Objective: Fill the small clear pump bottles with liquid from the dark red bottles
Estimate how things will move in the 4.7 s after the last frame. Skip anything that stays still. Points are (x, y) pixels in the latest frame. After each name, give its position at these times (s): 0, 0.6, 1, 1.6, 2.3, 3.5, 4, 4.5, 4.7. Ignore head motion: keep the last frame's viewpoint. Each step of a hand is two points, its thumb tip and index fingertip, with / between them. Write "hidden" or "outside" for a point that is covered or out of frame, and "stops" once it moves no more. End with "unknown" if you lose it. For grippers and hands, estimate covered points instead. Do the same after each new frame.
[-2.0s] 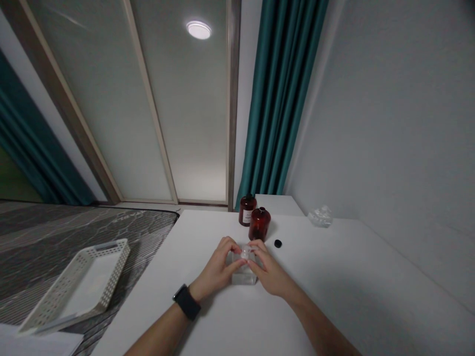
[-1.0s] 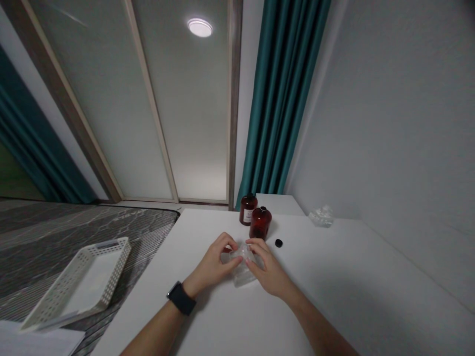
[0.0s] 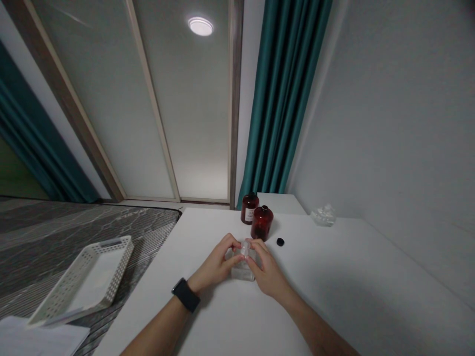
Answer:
small clear pump bottle: (243, 266) (244, 260) (249, 256) (312, 251) (327, 254) (332, 231) (333, 229) stops
left hand: (245, 254)/(240, 254) (241, 276)/(241, 246) (245, 273)/(245, 240) (264, 284)/(274, 270) (315, 267)/(318, 247) (317, 271)/(327, 268) stops
right hand: (247, 256)/(241, 249) (242, 277)/(243, 242) (248, 271)/(249, 238) (314, 259)/(312, 241) (327, 263)/(333, 245) (327, 236)/(336, 224) (328, 233)/(338, 220) stops

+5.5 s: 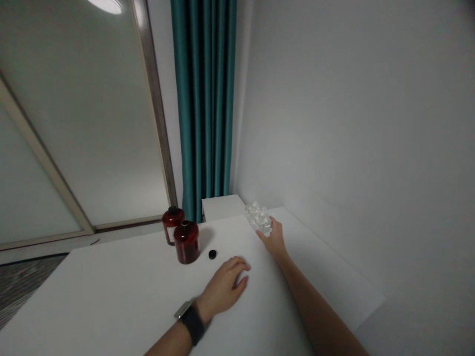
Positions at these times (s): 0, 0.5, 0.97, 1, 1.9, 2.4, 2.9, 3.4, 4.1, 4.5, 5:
dark red bottle with white label: (187, 242) (187, 242) (187, 242) (187, 242) (187, 242) (185, 247) (168, 265) (156, 278) (158, 284) (161, 284) (160, 288)
left hand: (245, 278)/(253, 272) (245, 279)/(253, 273) (239, 272)/(243, 273) (238, 272)/(241, 272) (170, 271)/(169, 279) (163, 285)/(165, 256) (170, 286)/(160, 251) (154, 273)/(154, 250) (159, 276)/(153, 260) (164, 278)/(157, 261) (157, 283)/(159, 261)
right hand: (258, 230)/(268, 216) (258, 228)/(267, 216) (261, 231)/(259, 223) (259, 232)/(257, 224) (212, 247)/(208, 235) (192, 246)/(198, 223) (192, 258)/(191, 241) (183, 271)/(173, 261) (214, 254)/(211, 239) (215, 257)/(208, 246) (206, 252)/(201, 251)

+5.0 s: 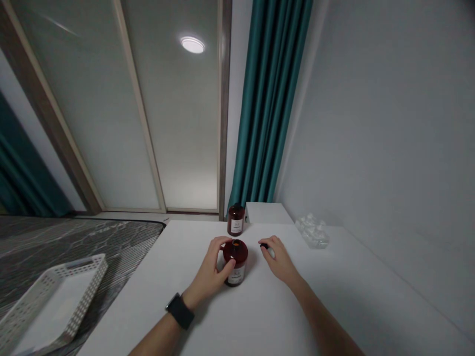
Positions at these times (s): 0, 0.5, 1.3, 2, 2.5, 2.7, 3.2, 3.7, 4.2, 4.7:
dark red bottle with white label: (235, 262) (241, 271) stops
black bottle cap: (264, 246) (257, 244) (243, 251) stops
left hand: (233, 257)/(233, 242) (241, 269)/(239, 251) stops
right hand: (263, 248)/(258, 245) (261, 239)/(259, 241) (248, 253)/(244, 252) (247, 257)/(245, 254) (247, 258)/(247, 253) (246, 258)/(247, 254) (248, 259)/(248, 254) (248, 258)/(247, 255) (248, 258)/(246, 245) (248, 256)/(244, 241)

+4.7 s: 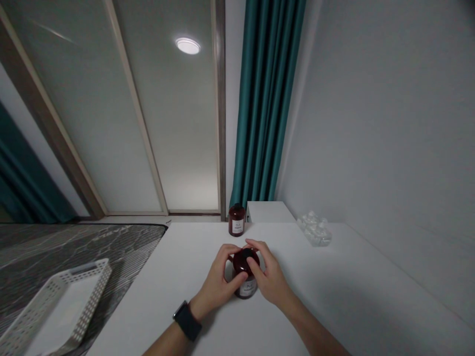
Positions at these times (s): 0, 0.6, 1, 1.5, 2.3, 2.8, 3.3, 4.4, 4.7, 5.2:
dark red bottle with white label: (246, 273) (246, 275) (241, 282) (239, 283) (234, 283) (234, 281) (232, 281) (234, 259) (222, 250) (196, 237)
black bottle cap: (246, 253) (246, 255) (241, 262) (240, 262) (234, 258) (235, 259) (234, 259) (234, 245) (222, 235) (195, 222)
left hand: (245, 271)/(242, 253) (245, 273)/(241, 254) (242, 267)/(234, 266) (244, 268)/(239, 264) (235, 260)/(230, 258) (238, 265)/(233, 262) (240, 264)/(234, 260) (243, 266)/(230, 241) (230, 252)/(218, 232) (204, 235)/(193, 222)
right hand: (250, 257)/(245, 242) (249, 257)/(246, 244) (248, 271)/(238, 252) (231, 289)/(240, 244) (233, 289)/(234, 250) (231, 288)/(233, 254) (233, 283)/(232, 254) (249, 252)/(242, 243) (245, 255)/(246, 244) (249, 216)/(247, 212)

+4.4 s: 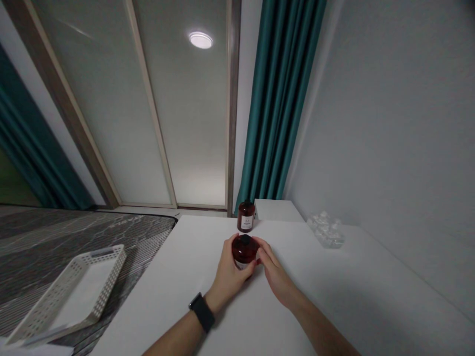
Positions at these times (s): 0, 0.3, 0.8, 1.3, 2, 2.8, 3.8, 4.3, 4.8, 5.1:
dark red bottle with white label: (244, 253) (232, 244) (206, 229) (205, 225) (206, 226) (190, 215) (185, 213) stops
dark red bottle with white label: (246, 217) (246, 217) (246, 217) (234, 219) (223, 225) (205, 214) (201, 212) stops
black bottle cap: (244, 239) (232, 229) (206, 215) (204, 211) (205, 211) (189, 201) (183, 200) stops
left hand: (253, 261)/(240, 235) (240, 246)/(228, 227) (214, 228)/(204, 214) (213, 224)/(200, 209) (202, 245)/(201, 225) (191, 230)/(186, 220) (184, 229)/(181, 217) unknown
right hand: (260, 248)/(252, 239) (255, 250)/(255, 240) (259, 212)/(257, 208) (244, 215)/(239, 210) (228, 243)/(229, 221) (208, 231)/(214, 211) (202, 227)/(208, 208) stops

